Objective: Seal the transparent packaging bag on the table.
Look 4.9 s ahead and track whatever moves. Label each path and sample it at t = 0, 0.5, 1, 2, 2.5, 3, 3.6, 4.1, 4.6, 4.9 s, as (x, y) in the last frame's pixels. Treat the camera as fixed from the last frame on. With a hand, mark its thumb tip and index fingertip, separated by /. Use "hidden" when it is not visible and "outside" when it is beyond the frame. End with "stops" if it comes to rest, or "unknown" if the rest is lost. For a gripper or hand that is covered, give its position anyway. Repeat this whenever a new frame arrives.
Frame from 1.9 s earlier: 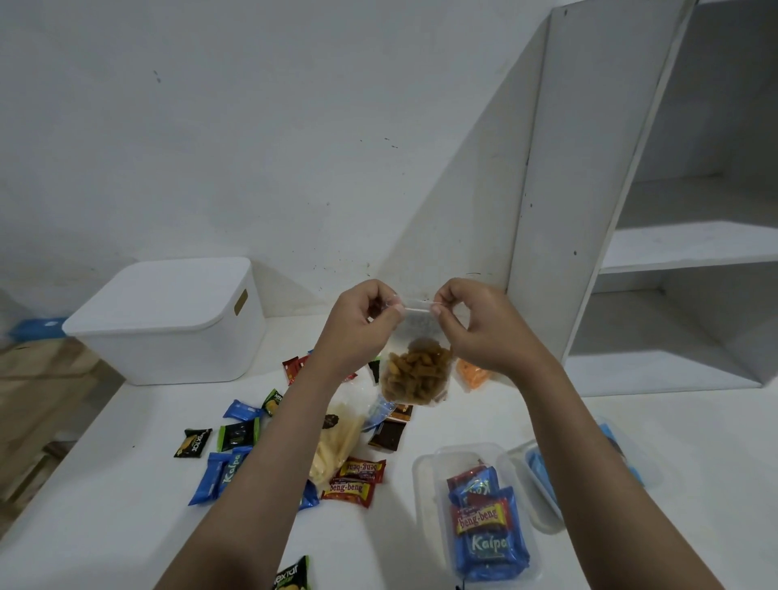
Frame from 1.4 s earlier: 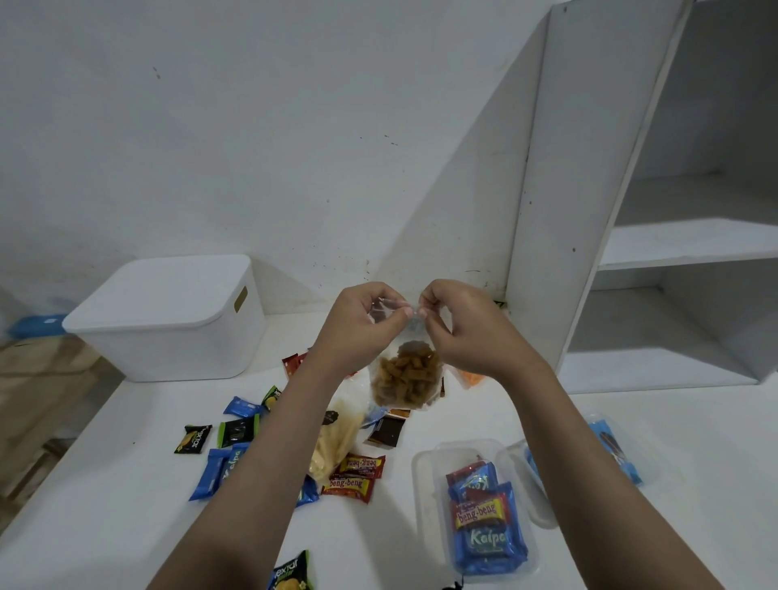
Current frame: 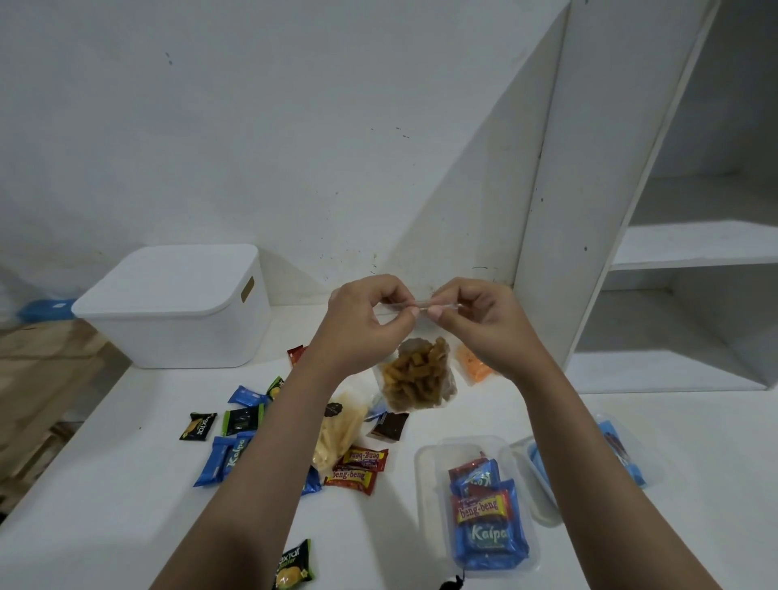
clear bag of golden-brown snacks: (416, 366) (417, 367) (420, 367) (411, 377) (401, 389) (403, 438) stops
clear bag of orange chips: (473, 366) (473, 366) (473, 366) (473, 366) (473, 366) (473, 366) (462, 314) (445, 280) (421, 309) (429, 338)
left hand: (418, 307)/(417, 315) (412, 310)/(415, 315) (389, 315)/(383, 320) (409, 344)/(410, 358) (399, 349)/(398, 344) (402, 407)/(401, 401) (454, 345)/(439, 347) (430, 308)/(437, 307) (409, 305)/(419, 308) (411, 302)/(419, 309)
right hand: (425, 307)/(425, 309) (428, 313)/(430, 308) (435, 331)/(442, 333) (417, 356)/(416, 359) (419, 356)/(418, 363) (436, 371)/(434, 374) (472, 345)/(484, 336) (456, 341)/(472, 329) (436, 322)/(454, 289) (430, 317)/(434, 313)

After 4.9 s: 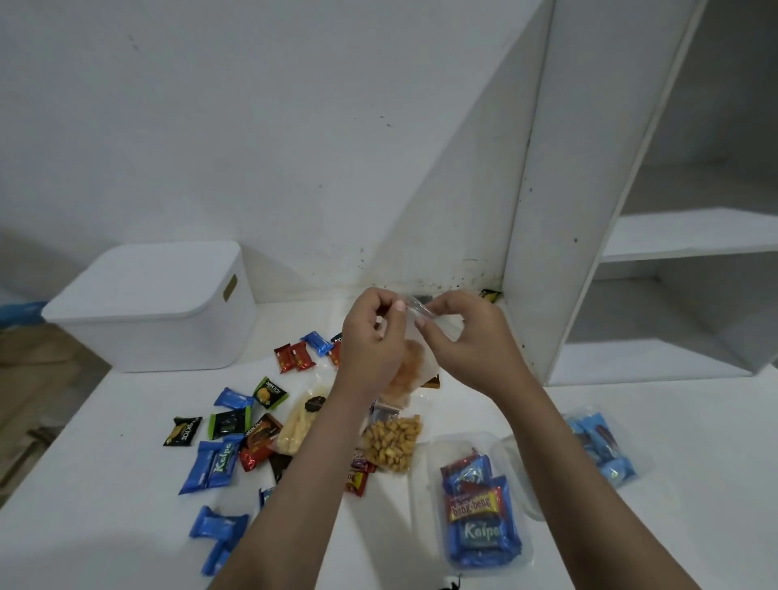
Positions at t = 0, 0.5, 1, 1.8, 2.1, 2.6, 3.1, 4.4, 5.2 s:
clear bag of orange chips: (410, 362) (413, 366) (416, 361) (412, 369) (404, 366) (398, 375) (389, 376) (410, 378) (426, 385)
left hand: (397, 302)/(406, 310) (403, 299)/(413, 303) (412, 305)/(417, 307) (406, 312)/(412, 314) (400, 309)/(406, 312) (401, 312)/(400, 315) (390, 313)/(395, 319) (405, 322)/(401, 328) (410, 323)/(410, 330)
right hand: (418, 318)/(422, 313) (422, 311)/(428, 321) (425, 311)/(429, 312) (420, 314)/(422, 321) (411, 312)/(415, 319) (412, 313)/(416, 320) (399, 317)/(406, 323) (424, 320)/(428, 327) (431, 325)/(436, 326)

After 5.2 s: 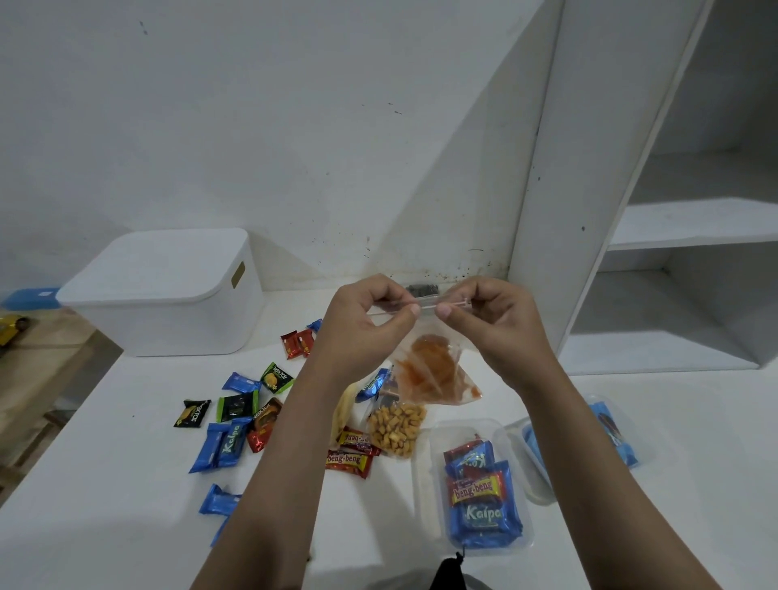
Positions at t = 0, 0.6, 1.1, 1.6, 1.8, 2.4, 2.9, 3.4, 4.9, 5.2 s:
clear bag of orange chips: (430, 362) (425, 360) (424, 360) (417, 363) (404, 378) (392, 374) (401, 363) (416, 366) (452, 388) (452, 388)
clear bag of dark snacks: (422, 291) (422, 291) (422, 291) (422, 291) (422, 291) (422, 291) (422, 291) (422, 291) (419, 291) (424, 307)
left hand: (415, 305)/(415, 312) (409, 306)/(412, 311) (407, 304)/(407, 310) (393, 311)/(394, 313) (394, 324)/(397, 316) (380, 313)/(397, 333) (389, 326)/(405, 346) (424, 396)/(408, 357) (399, 277)/(398, 281) (397, 267)/(401, 263)
right hand: (436, 307)/(440, 308) (430, 303)/(427, 303) (426, 307)/(428, 308) (426, 309)/(415, 308) (409, 333)/(400, 321) (396, 349)/(395, 336) (413, 330)/(409, 340) (456, 316)/(444, 320) (431, 298)/(424, 295) (454, 302)/(441, 302)

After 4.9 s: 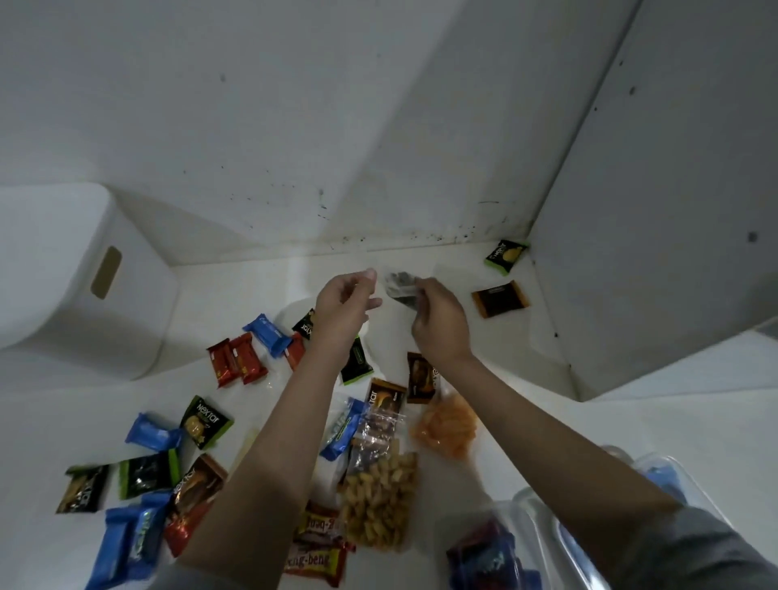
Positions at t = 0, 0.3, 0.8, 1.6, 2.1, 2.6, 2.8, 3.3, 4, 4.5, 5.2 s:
clear bag of dark snacks: (404, 288) (417, 371) outside outside outside outside outside outside outside outside outside
left hand: (372, 273)/(370, 276) (365, 303)/(372, 288) (364, 513)/(386, 574) outside outside outside outside outside outside outside (329, 582)/(313, 571)
right hand: (422, 297)/(411, 288) (468, 349)/(446, 351) (540, 518)/(600, 464) outside outside outside outside outside outside outside outside

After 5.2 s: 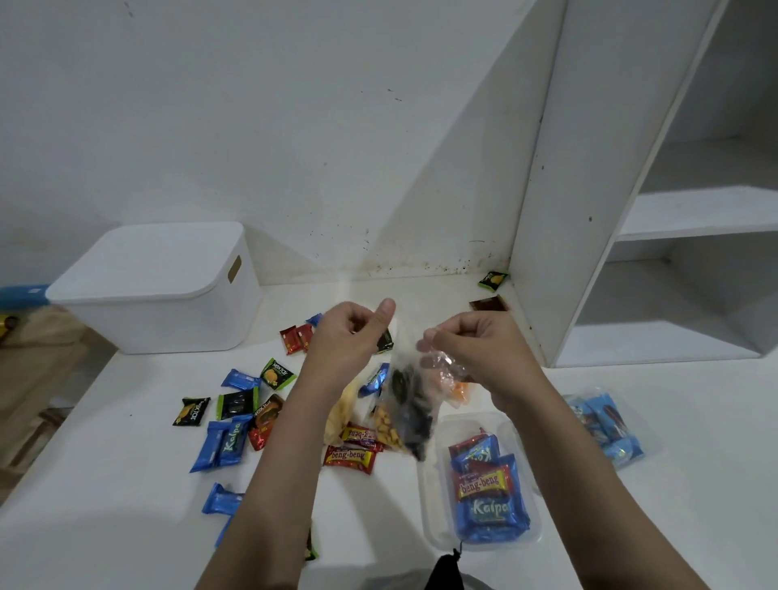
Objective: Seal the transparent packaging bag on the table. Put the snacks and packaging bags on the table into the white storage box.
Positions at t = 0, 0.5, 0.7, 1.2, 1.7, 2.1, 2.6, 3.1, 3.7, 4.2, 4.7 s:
clear bag of dark snacks: (415, 397) (406, 393) (421, 393) (410, 388) (403, 379) (406, 416) (387, 426) stops
white storage box lid: (151, 259) (151, 259) (151, 259) (151, 259) (151, 259) (151, 259) (151, 259) (151, 259) (160, 262) (110, 255) (49, 444)
left hand: (391, 296)/(379, 322) (423, 329)/(423, 356) (425, 337)/(420, 353) (411, 346)/(415, 362) (385, 334)/(393, 345) (377, 392)/(358, 366) (344, 433)/(337, 417) (139, 328)/(126, 322) (88, 271)/(70, 281) (6, 286)/outside outside
right hand: (424, 332)/(426, 343) (419, 356)/(419, 361) (416, 367)/(418, 368) (423, 360)/(423, 368) (390, 404)/(407, 353) (429, 380)/(426, 379) (405, 399)/(440, 381) (219, 310)/(244, 293) (203, 257)/(232, 268) (157, 265)/(188, 260) (107, 456)/(127, 446)

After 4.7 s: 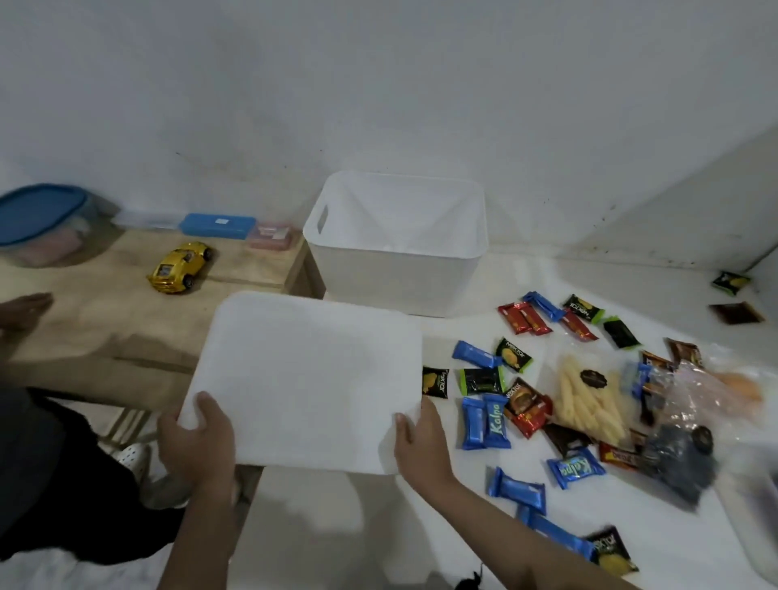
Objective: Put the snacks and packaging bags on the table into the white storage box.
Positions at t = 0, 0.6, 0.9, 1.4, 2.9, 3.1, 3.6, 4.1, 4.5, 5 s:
clear bag of dark snacks: (683, 444) (683, 444) (683, 444) (683, 444) (581, 321) (565, 290) (561, 256) (493, 194) (426, 231) (430, 240)
clear bag of pale yellow sticks: (591, 395) (591, 395) (591, 395) (591, 395) (544, 186) (503, 159) (460, 231) (451, 232) stops
white storage box lid: (311, 383) (382, 392) stops
left hand: (201, 395)/(185, 408) (312, 414)/(288, 418) (338, 409)/(296, 408) (517, 388)/(476, 371) (542, 200)/(490, 174) (502, 188)/(470, 161) (452, 255)/(446, 225) (438, 230)/(427, 229) (424, 219)/(421, 241) (441, 218)/(444, 234)
right hand: (399, 411)/(405, 401) (450, 447)/(465, 431) (460, 442)/(480, 419) (629, 435)/(628, 415) (616, 298)/(615, 290) (606, 268)/(603, 259) (603, 232)/(602, 222) (528, 168)/(530, 160) (441, 197)/(449, 190) (458, 195)/(471, 174)

